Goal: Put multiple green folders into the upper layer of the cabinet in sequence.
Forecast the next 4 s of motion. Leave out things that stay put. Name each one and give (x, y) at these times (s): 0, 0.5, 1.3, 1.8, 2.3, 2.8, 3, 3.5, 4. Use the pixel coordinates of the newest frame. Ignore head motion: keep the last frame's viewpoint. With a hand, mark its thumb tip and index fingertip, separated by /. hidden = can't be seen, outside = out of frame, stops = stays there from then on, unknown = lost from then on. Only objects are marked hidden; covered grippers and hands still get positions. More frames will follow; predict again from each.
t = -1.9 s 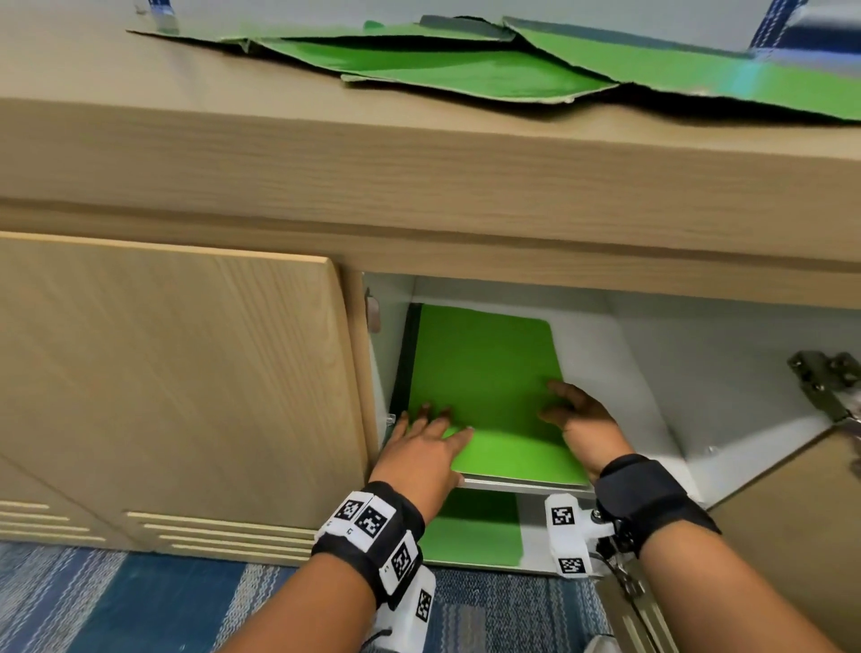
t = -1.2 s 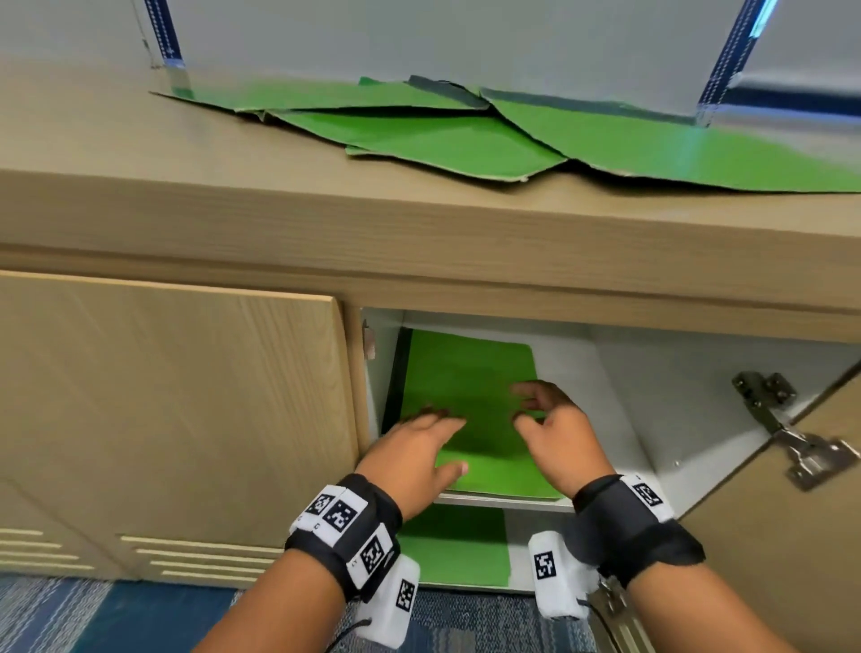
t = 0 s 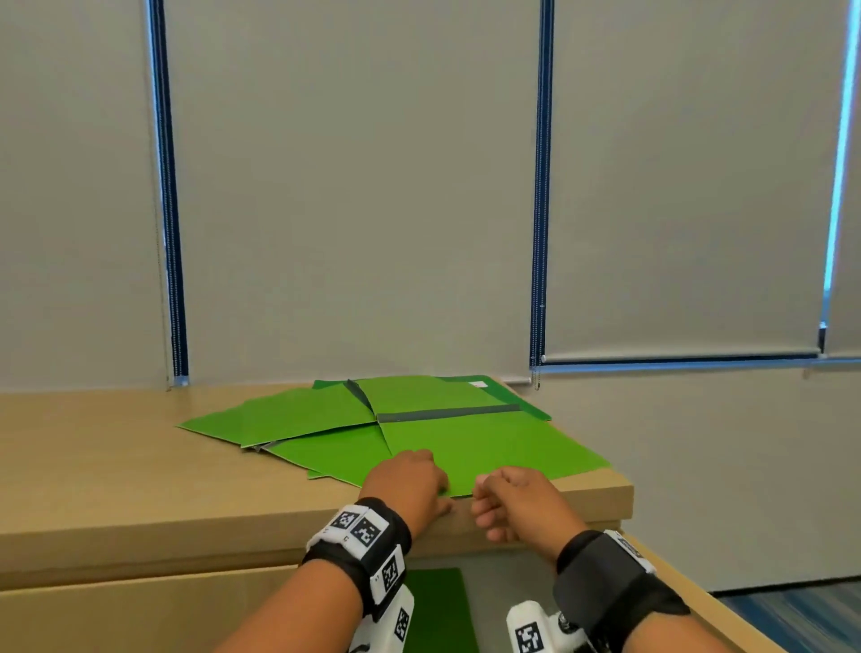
plain green folder with gray spine: (471, 434) (475, 408) (432, 337) (417, 429) (410, 559) outside outside outside (405, 647)
left hand: (451, 498)/(439, 486) (458, 474)/(430, 468) (296, 352)/(313, 352) (297, 472)/(306, 461) (307, 611)/(316, 602) outside outside outside outside
right hand: (478, 478)/(474, 495) (474, 433)/(467, 416) (498, 396)/(520, 345) (496, 480)/(486, 451) (486, 603)/(475, 580) outside outside outside/(477, 647) outside/(457, 643)

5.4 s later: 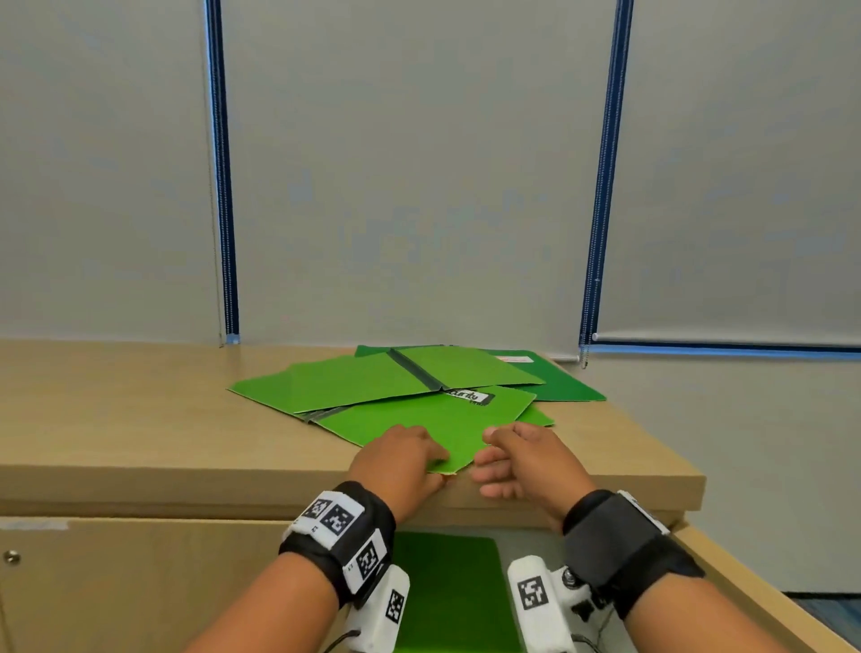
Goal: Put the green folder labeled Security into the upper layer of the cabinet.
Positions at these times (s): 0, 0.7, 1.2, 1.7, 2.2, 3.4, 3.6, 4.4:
green folder labeled Security: (433, 421) (490, 351) (512, 298) (509, 243) (494, 390) (461, 635) (463, 618) (442, 614)
left hand: (448, 472)/(448, 448) (404, 371)/(392, 358) (383, 265)/(395, 301) (381, 276)/(391, 248) (370, 424)/(385, 403) outside/(397, 626) outside/(403, 603) outside/(424, 638)
right hand: (485, 431)/(481, 441) (530, 321)/(515, 302) (597, 296)/(573, 253) (596, 309)/(594, 267) (567, 430)/(562, 391) outside/(538, 637) (532, 651)/(533, 607) (501, 651)/(497, 616)

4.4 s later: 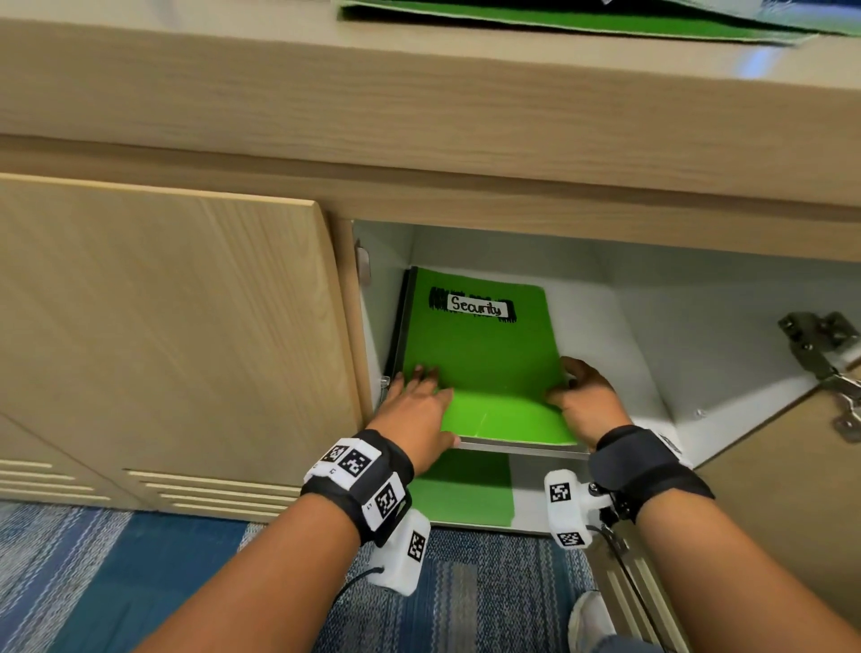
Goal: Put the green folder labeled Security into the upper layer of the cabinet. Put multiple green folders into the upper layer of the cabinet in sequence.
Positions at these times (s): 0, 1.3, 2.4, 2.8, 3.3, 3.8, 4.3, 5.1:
plain green folder with dark spine: (565, 19) (565, 19) outside hidden hidden hidden hidden hidden
left hand: (456, 433)/(452, 380) (558, 206)/(554, 152) unknown
right hand: (543, 399)/(543, 366) (615, 160)/(593, 132) unknown

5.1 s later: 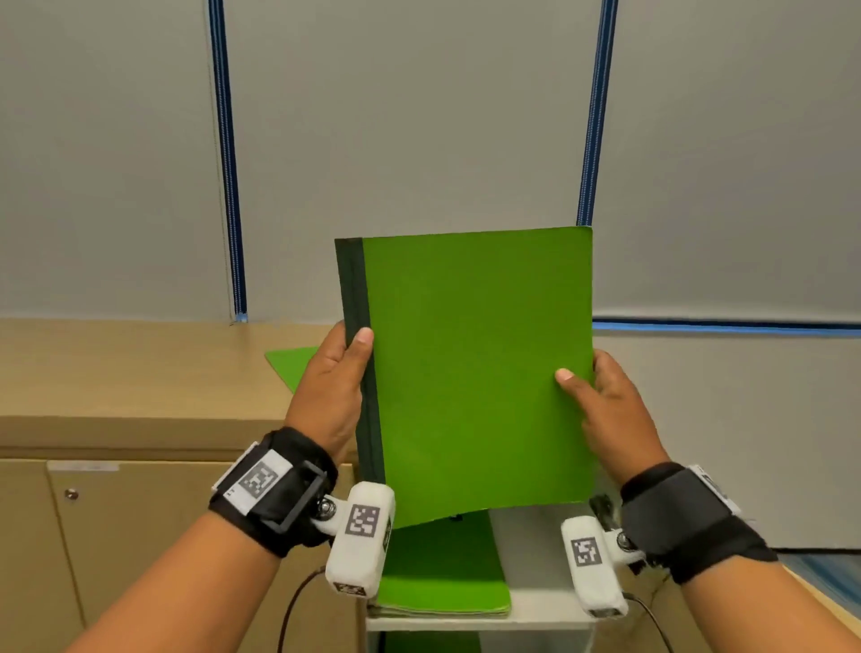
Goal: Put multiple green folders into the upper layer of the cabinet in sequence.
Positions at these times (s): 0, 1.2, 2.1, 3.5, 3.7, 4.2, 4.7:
plain green folder with dark spine: (474, 374) (469, 575) (440, 548) (439, 530) stops
plain green folder with dark spine: (292, 364) (292, 364) (292, 364) (292, 364) (292, 364) (385, 356) (399, 349)
left hand: (369, 328)/(386, 311) (406, 562)/(403, 541) (421, 605)/(428, 567) (432, 449)/(435, 425) (414, 400)/(407, 376) (367, 419)/(369, 410) (452, 393)/(449, 367)
right hand: (557, 369)/(562, 342) (531, 590)/(536, 561) (497, 563)/(495, 543) (460, 451)/(451, 434) (462, 404)/(455, 389) (469, 399)/(463, 390) (468, 369)/(462, 342)

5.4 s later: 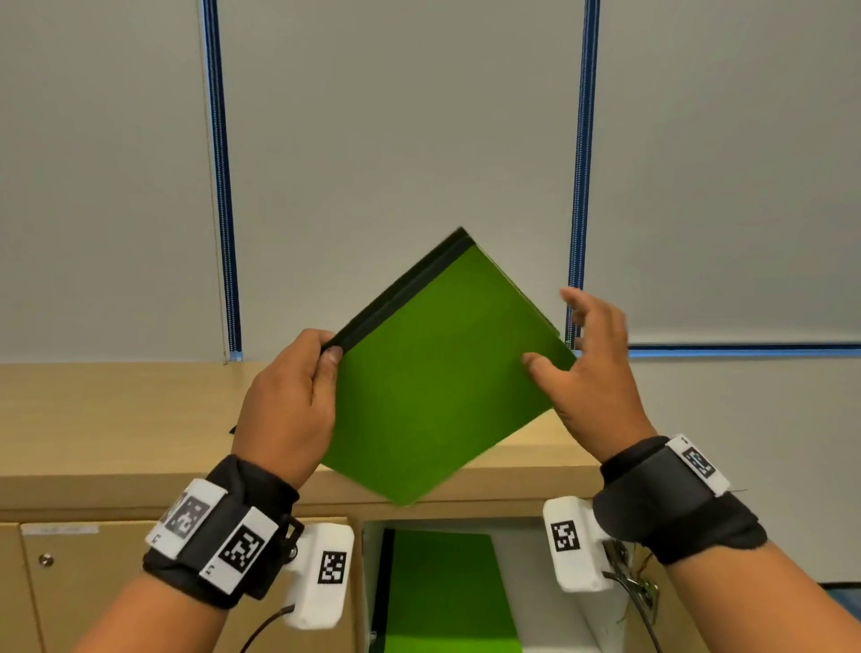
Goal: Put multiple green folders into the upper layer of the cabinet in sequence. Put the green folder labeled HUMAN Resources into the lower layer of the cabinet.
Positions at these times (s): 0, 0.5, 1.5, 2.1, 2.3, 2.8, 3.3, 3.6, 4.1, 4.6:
plain green folder with dark spine: (437, 366) (469, 339) (487, 589) (472, 597) (469, 600) (443, 598) (436, 594) (446, 589) stops
green folder labeled HUMAN Resources: (459, 396) (459, 396) (459, 396) (459, 396) (459, 396) (459, 396) (459, 396) (459, 396) (459, 396) (446, 419)
left hand: (335, 351)/(342, 358) (323, 347)/(343, 347) (401, 605)/(412, 603) (448, 628)/(425, 581) outside/(453, 623) outside/(424, 639) outside/(430, 620) (438, 591)/(437, 566) (440, 446)/(405, 420) (386, 489)/(395, 473)
right hand: (527, 358)/(554, 297) (545, 374)/(567, 328) (538, 631)/(537, 598) (523, 606)/(530, 575) (529, 609)/(521, 582) (495, 616)/(498, 592) (481, 606)/(482, 580) (465, 560)/(456, 548) (472, 483)/(462, 479) (518, 448)/(518, 420)

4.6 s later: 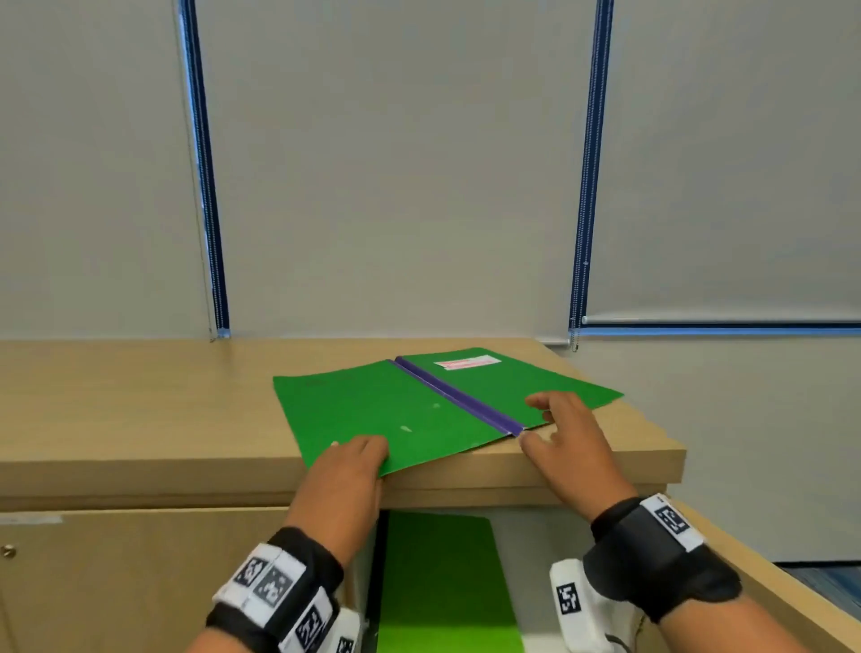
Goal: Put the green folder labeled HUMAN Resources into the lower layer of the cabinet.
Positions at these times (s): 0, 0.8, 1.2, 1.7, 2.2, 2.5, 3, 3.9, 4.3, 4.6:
green folder labeled HUMAN Resources: (444, 400) (404, 311) (431, 292) (437, 429) outside outside outside outside outside outside
left hand: (377, 478)/(387, 460) (382, 309)/(425, 314) (356, 412)/(370, 373) (362, 570)/(364, 519) outside outside outside outside outside outside
right hand: (524, 433)/(524, 402) (462, 428)/(464, 354) (455, 523)/(436, 413) (553, 533)/(535, 503) outside outside outside outside outside outside

